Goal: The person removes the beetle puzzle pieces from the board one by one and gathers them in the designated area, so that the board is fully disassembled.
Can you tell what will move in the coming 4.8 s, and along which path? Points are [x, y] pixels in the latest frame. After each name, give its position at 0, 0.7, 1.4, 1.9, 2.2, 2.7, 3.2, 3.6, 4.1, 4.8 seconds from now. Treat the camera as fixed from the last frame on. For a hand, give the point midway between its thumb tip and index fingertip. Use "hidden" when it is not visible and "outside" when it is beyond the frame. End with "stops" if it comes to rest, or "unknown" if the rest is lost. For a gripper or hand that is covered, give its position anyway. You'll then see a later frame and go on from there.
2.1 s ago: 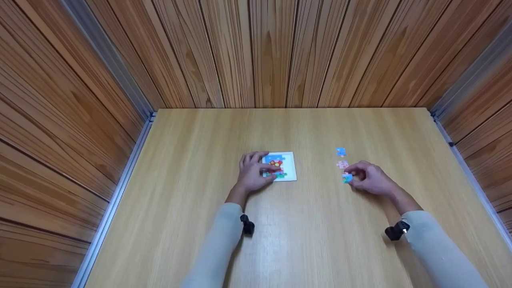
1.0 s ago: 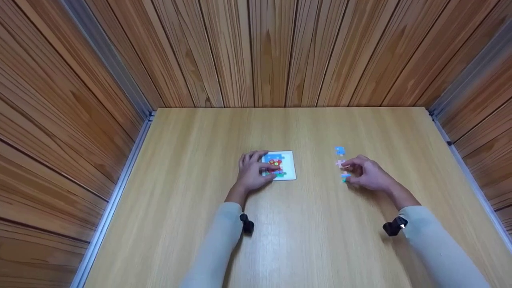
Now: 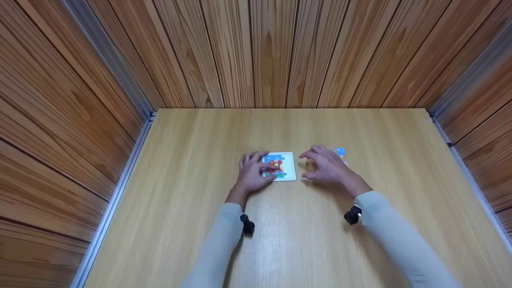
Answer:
right hand: [305, 168] [290, 157] [283, 159] [284, 161] [284, 160] [284, 161] [284, 160] stops

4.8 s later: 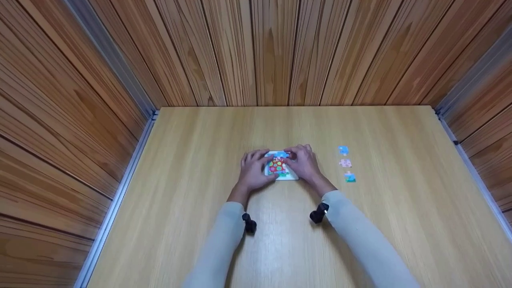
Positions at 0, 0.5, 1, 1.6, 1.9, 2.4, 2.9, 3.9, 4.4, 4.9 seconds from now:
sky-blue edge puzzle piece: [282, 154] [288, 151] [303, 145] [319, 143] [326, 144] [331, 147] stops
right hand: [287, 155] [294, 151] [308, 146] [326, 144] [332, 145] [337, 149] [335, 150] [333, 149] [321, 149] [306, 154]

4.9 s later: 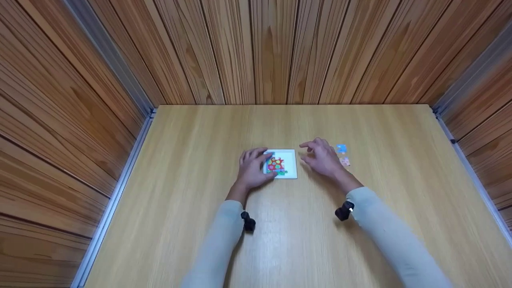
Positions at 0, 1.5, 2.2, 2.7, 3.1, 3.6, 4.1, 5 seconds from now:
red spotted beetle puzzle piece: [279, 164] [279, 164] [279, 162] [279, 161] [279, 161] [280, 161] [280, 162] [290, 160]
right hand: [305, 153] [284, 163] [283, 163] [285, 163] [284, 162] [285, 162] [288, 164] [297, 162]

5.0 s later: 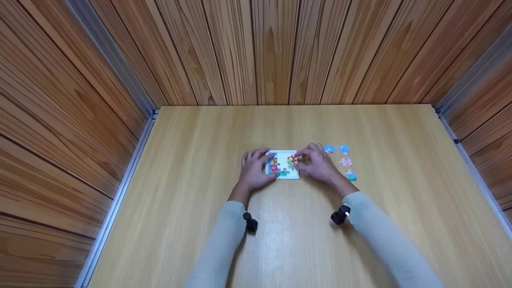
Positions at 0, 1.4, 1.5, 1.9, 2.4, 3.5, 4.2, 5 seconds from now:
red spotted beetle puzzle piece: [292, 161] [331, 159] stops
right hand: [299, 162] [337, 161] [338, 161] [340, 162] [339, 163] [323, 164] [299, 169] [290, 167]

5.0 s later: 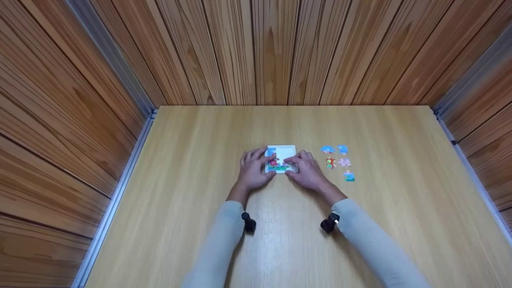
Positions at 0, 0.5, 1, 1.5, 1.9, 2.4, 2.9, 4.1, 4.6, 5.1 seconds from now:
green and blue edge puzzle piece: [281, 168] [281, 168] [281, 168] [281, 167] [281, 167] [281, 167] [281, 167] [296, 166] [309, 167] [323, 171]
right hand: [289, 167] [288, 168] [288, 168] [289, 168] [288, 168] [287, 167] [287, 168] [302, 167] [316, 168] [330, 172]

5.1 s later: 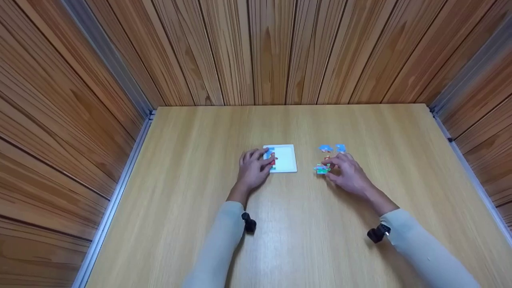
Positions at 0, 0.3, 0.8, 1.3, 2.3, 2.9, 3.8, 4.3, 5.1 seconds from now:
green and blue edge puzzle piece: [322, 170] [327, 172] [330, 175] stops
right hand: [328, 170] [334, 173] [337, 176] [337, 177] [338, 176] [332, 170] [301, 157] [293, 155] [285, 161]

